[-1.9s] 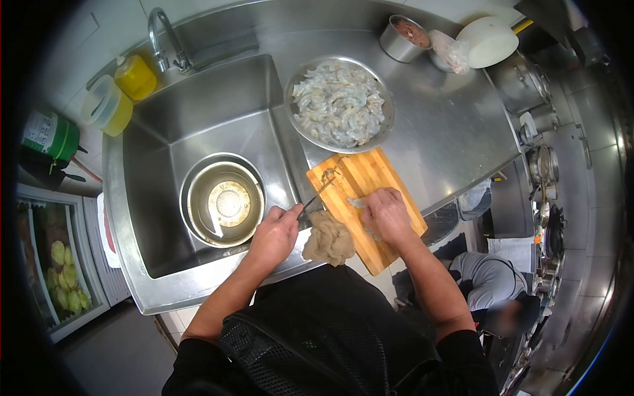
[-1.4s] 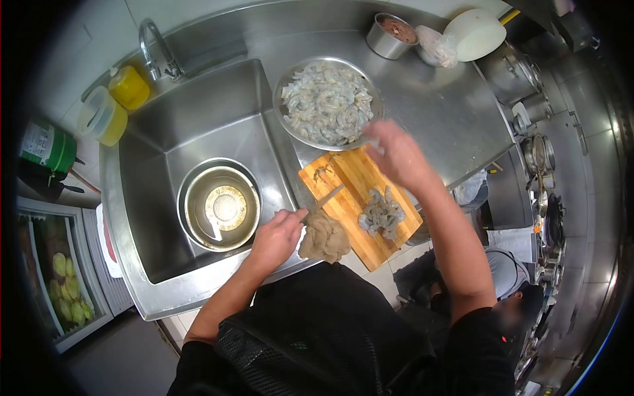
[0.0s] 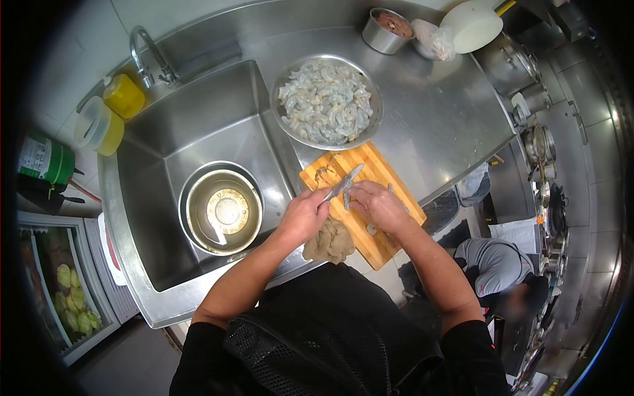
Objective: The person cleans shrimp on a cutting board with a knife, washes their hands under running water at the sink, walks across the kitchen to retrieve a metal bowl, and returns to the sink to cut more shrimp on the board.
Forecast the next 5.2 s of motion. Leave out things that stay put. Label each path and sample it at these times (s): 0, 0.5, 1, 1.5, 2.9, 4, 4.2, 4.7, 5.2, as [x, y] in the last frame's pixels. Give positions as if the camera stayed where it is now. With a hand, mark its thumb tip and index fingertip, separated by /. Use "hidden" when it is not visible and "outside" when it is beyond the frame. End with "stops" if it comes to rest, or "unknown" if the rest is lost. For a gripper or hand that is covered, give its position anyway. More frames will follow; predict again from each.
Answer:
small steel knife: [338, 189] [335, 195] [320, 215] [314, 219] [318, 205] [320, 201] [319, 201] [316, 194] [316, 194]
left hand: [326, 205]/[329, 190] [322, 213]/[325, 199] [302, 237]/[306, 221] [297, 243]/[301, 226] [304, 231]/[308, 213] [306, 226]/[308, 208] [306, 225]/[309, 208] [302, 217]/[307, 201] [303, 219]/[304, 201]
right hand: [354, 205]/[351, 194] [353, 204]/[352, 193] [348, 202]/[351, 195] [356, 198]/[355, 192] [356, 198]/[352, 192] [356, 202]/[353, 197] [354, 201]/[352, 198] [355, 198]/[354, 196] [362, 195]/[365, 194]

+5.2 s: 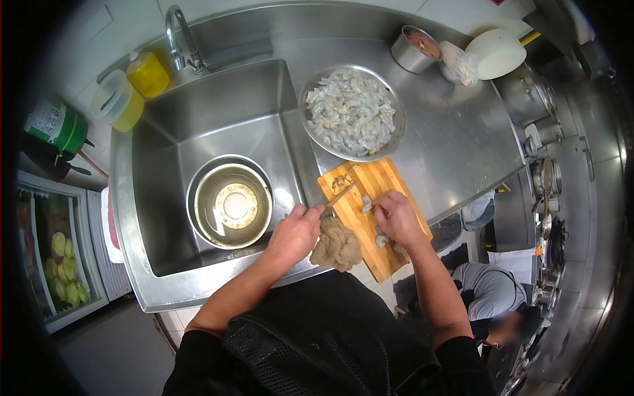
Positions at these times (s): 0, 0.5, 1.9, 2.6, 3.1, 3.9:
small steel knife: [333, 201] [331, 205] [333, 202] [340, 211] [344, 204] [358, 195]
raw peeled shrimp: hidden hidden [378, 199] [371, 196] [366, 194] [366, 202]
left hand: [317, 225]/[320, 207] [313, 228]/[316, 210] [315, 226]/[320, 210] [321, 228]/[322, 214] [330, 219]/[331, 205] [343, 207]/[348, 194]
right hand: [376, 208]/[379, 208] [363, 209]/[366, 203] [389, 198]/[387, 198] [386, 202]/[388, 198] [374, 200]/[371, 195] [372, 211]/[370, 198]

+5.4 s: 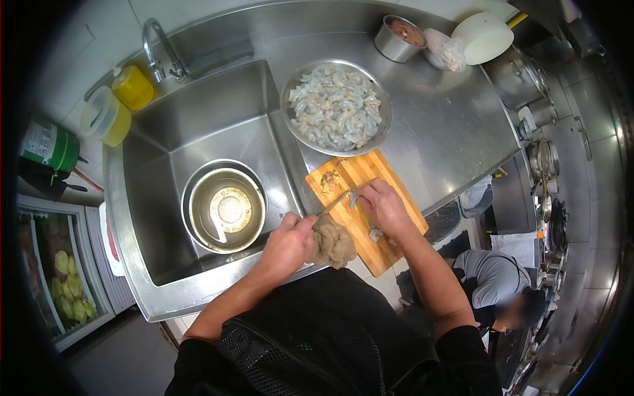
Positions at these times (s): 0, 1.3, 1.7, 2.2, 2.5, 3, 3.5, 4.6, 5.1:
small steel knife: [330, 207] [328, 208] [319, 200] [332, 206] [331, 207] [333, 205] [326, 208] [350, 182] [350, 185]
raw peeled shrimp: [353, 198] [355, 199] [357, 200] [366, 200] hidden hidden hidden hidden hidden
raw peeled shrimp: hidden hidden hidden hidden hidden [390, 200] hidden [359, 189] [361, 193]
left hand: [309, 233]/[313, 217] [307, 238]/[311, 221] [301, 226]/[303, 209] [312, 226]/[316, 212] [312, 227]/[315, 211] [312, 227]/[314, 212] [311, 228]/[312, 213] [337, 194]/[340, 183] [337, 198]/[342, 187]
right hand: [362, 200]/[361, 195] [365, 205]/[367, 200] [367, 207]/[366, 199] [376, 202]/[372, 189] [385, 183]/[386, 180] [391, 207]/[397, 204] [368, 204]/[371, 204] [371, 200]/[362, 192] [377, 199]/[363, 190]

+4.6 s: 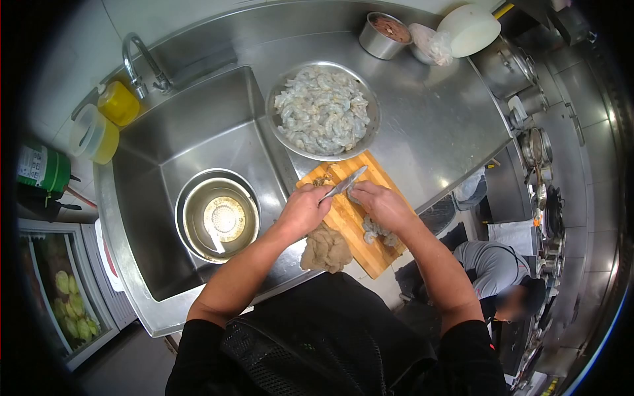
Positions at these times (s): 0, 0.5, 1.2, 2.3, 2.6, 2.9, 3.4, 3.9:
small steel knife: [341, 186] [341, 189] [333, 205] [322, 219] [317, 210] [326, 215] [325, 219] [321, 214]
left hand: [328, 199]/[331, 188] [329, 203]/[333, 192] [321, 224]/[323, 210] [303, 246]/[305, 229] [303, 238]/[302, 221] [312, 240]/[312, 223] [309, 250]/[308, 233] [303, 243]/[304, 227]

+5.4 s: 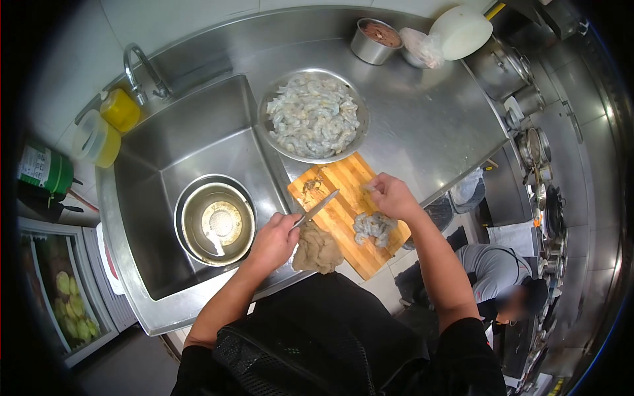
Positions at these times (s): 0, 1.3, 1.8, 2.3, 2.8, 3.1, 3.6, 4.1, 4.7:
small steel knife: [314, 211] [326, 190] [324, 199] [307, 224] [309, 220] [306, 214] [311, 208] [308, 215] [307, 208]
raw peeled shrimp: [369, 187] [336, 199] [335, 198] [334, 195] [333, 198] [331, 196] [333, 194] [331, 197] [341, 203]
left hand: [296, 231]/[298, 216] [314, 204]/[316, 192] [311, 216]/[314, 202] [291, 245]/[293, 231] [295, 243]/[296, 226] [291, 239]/[292, 223] [297, 232]/[297, 217] [291, 242]/[292, 225] [292, 237]/[292, 222]
right hand: [374, 195]/[372, 190] [344, 206]/[338, 194] [341, 207]/[339, 194] [337, 206]/[339, 194] [343, 201]/[341, 194] [341, 200]/[341, 194] [342, 199]/[343, 191] [345, 202]/[343, 198] [352, 208]/[353, 203]

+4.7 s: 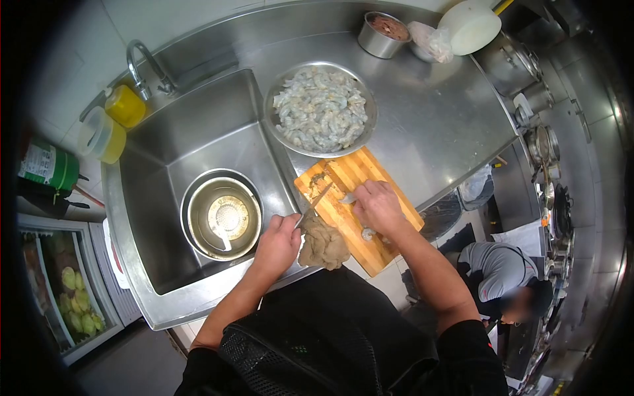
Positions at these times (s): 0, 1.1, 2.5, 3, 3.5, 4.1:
small steel knife: [314, 203] [320, 209] [330, 201] [318, 219] [318, 217] [323, 207]
left hand: [298, 232]/[298, 217] [305, 228]/[305, 215] [318, 218]/[321, 203] [296, 242]/[300, 228] [299, 245]/[302, 229] [306, 235]/[307, 217]
right hand: [359, 203]/[361, 198] [369, 195]/[371, 186] [351, 205]/[349, 191] [347, 203]/[349, 190] [350, 197]/[349, 190] [355, 196]/[354, 189]

